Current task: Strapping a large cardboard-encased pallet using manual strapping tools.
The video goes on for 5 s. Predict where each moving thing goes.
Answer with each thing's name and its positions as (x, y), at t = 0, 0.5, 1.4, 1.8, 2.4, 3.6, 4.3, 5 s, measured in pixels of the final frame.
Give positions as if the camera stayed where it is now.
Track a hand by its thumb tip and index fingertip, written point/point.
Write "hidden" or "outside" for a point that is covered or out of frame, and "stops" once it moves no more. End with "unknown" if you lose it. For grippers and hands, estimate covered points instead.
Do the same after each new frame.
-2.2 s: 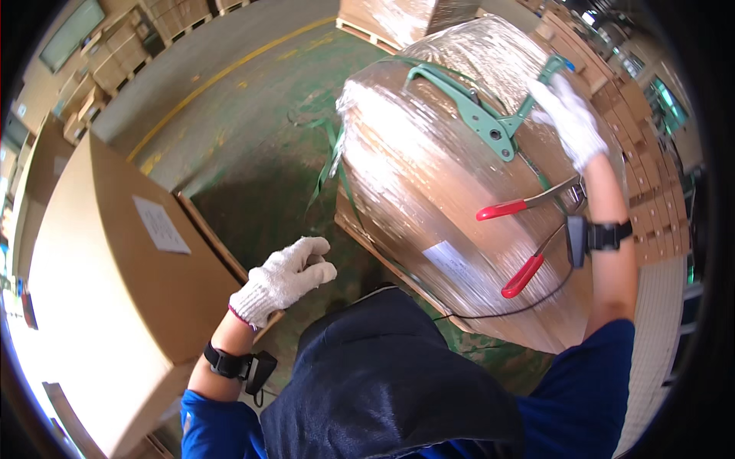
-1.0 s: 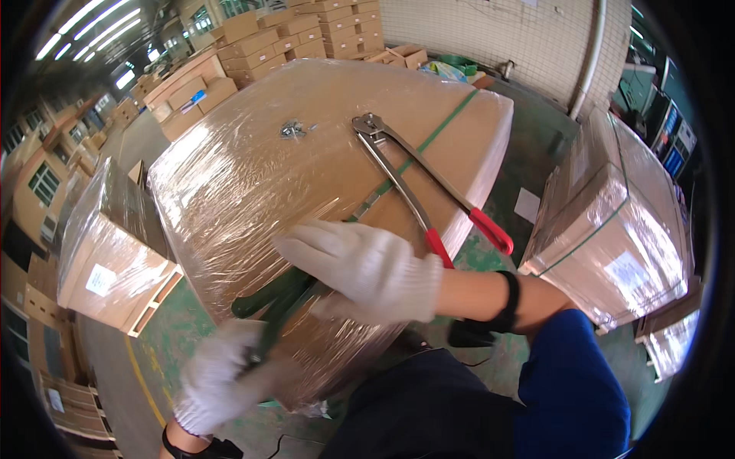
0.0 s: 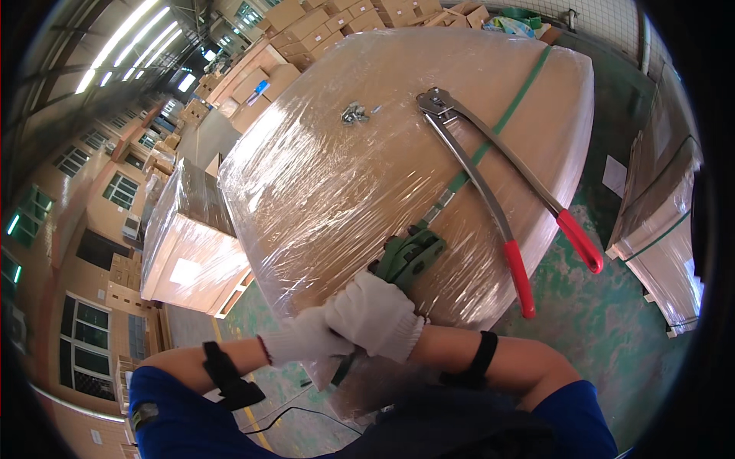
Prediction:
green strap tensioner: (400, 262) (429, 283) (399, 322) (400, 336) (288, 259) (558, 17) (453, 19) (468, 47)
long green plastic strap: (342, 371) (342, 371) (498, 362) (462, 373) (589, 343) (665, 168) (613, 83) (537, 46)
left hand: (349, 349)/(349, 328) (367, 382)/(365, 371) (293, 388)/(301, 365) (311, 396)/(323, 375) (256, 338)/(254, 306) (656, 83)/(595, 56) (470, 22)/(469, 28) (470, 45)/(464, 69)
right hand: (350, 322)/(349, 311) (360, 354)/(365, 350) (482, 290)/(448, 277) (453, 305)/(423, 295) (652, 294)/(649, 279) (672, 171)/(672, 180) (624, 64)/(623, 72) (569, 34)/(571, 39)

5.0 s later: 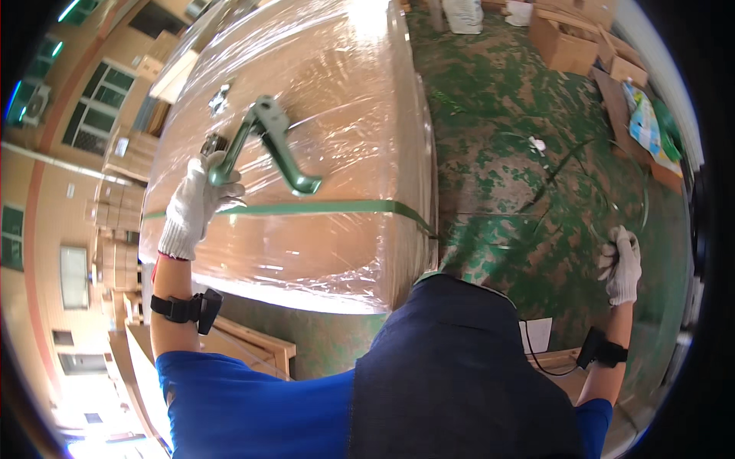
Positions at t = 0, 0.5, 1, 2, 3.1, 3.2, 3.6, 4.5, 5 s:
green strap tensioner: (264, 133) (285, 126) stops
long green plastic strap: (563, 172) (550, 214) (513, 214) (633, 314) (658, 81) (641, 91) (583, 65) outside outside
left hand: (206, 164)/(224, 164) (182, 279)/(169, 272) (188, 320)/(187, 316) (379, 309)/(378, 296) (630, 175)/(609, 169) (635, 176)/(619, 176) (595, 101)/(596, 107) outside/(474, 1) outside
right hand: (623, 229)/(618, 235) (601, 221)/(600, 227) (586, 272)/(584, 275) (659, 353)/(656, 339) unknown

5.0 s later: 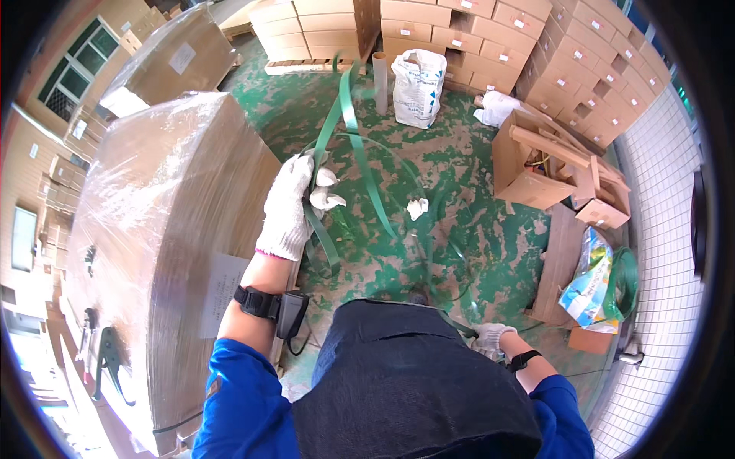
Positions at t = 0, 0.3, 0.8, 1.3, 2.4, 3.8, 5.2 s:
long green plastic strap: (342, 109) (377, 118) (324, 142) (358, 125) (374, 206) (450, 240) (399, 207)
left hand: (307, 160)/(323, 157) (356, 157)/(369, 160) (325, 204)/(341, 197) (347, 195)/(376, 190) (248, 302)/(241, 280) (265, 306)/(263, 302) (338, 262)/(336, 243)
right hand: (483, 345)/(474, 336) (459, 294)/(461, 271) (415, 282)/(391, 270) (391, 270)/(375, 255) (558, 209)/(556, 198) (570, 181)/(570, 169) (535, 212)/(550, 171)

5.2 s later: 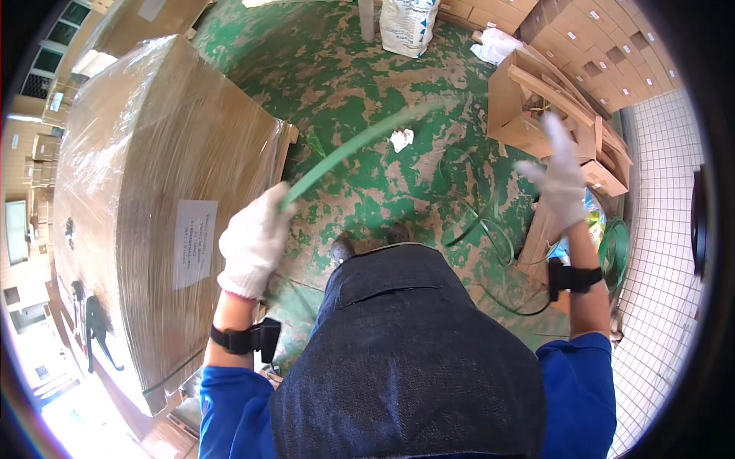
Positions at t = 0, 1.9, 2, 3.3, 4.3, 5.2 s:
long green plastic strap: (356, 143) (300, 57) (304, 51) (319, 166) (304, 167) (299, 96)
left hand: (285, 210)/(283, 188) (265, 115)/(261, 115) (275, 99)/(269, 100) (307, 218)/(311, 219) (307, 215)/(309, 215) (296, 193)/(291, 196)
right hand: (526, 162)/(549, 118) outside outside (348, 102)/(326, 111) (306, 138)/(302, 142) (333, 78)/(331, 73)

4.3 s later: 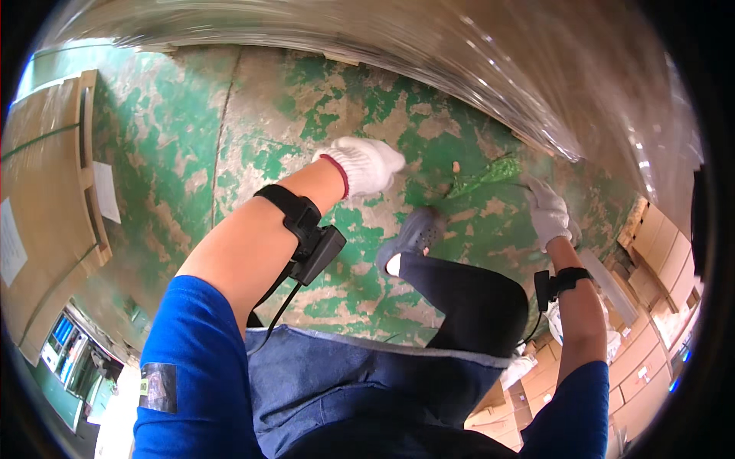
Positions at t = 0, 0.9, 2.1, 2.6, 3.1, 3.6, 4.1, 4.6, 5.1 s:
long green plastic strap: (488, 184) (587, 195) (457, 119) (397, 134) (498, 144) (463, 123) (525, 166) (522, 162) (280, 142)
left hand: (381, 176)/(377, 171) (425, 121)/(415, 99) (446, 168)/(427, 161) (332, 149)/(333, 142) (229, 109)/(228, 81) (285, 66)/(262, 39) (287, 65)/(266, 37) (295, 76)/(284, 57) (239, 86)/(235, 83)
right hand: (531, 192)/(526, 176) (571, 222)/(576, 217) (551, 154)/(556, 150) (422, 128)/(406, 87) (459, 107)/(463, 101) (419, 98)/(428, 85) (411, 90)/(419, 81) (418, 85)/(439, 81) (386, 116)/(387, 95)

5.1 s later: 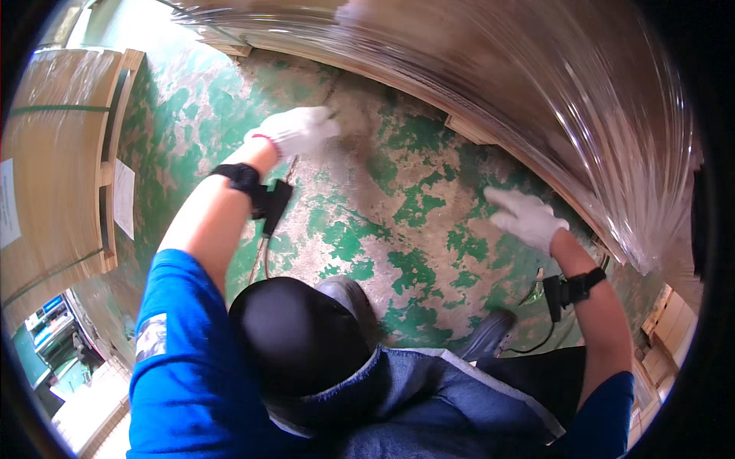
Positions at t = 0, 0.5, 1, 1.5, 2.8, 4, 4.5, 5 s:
long green plastic strap: (367, 218) (204, 133) (56, 168) hidden hidden hidden hidden hidden
left hand: (330, 129)/(321, 122) (192, 190)/(197, 177) (54, 197)/(42, 177) (143, 247)/(135, 225) (214, 47)/(220, 36) unknown
right hand: (501, 215)/(499, 187) (426, 170)/(413, 102) (124, 42)/(136, 38) (364, 89)/(367, 95) (353, 111)/(351, 76) unknown

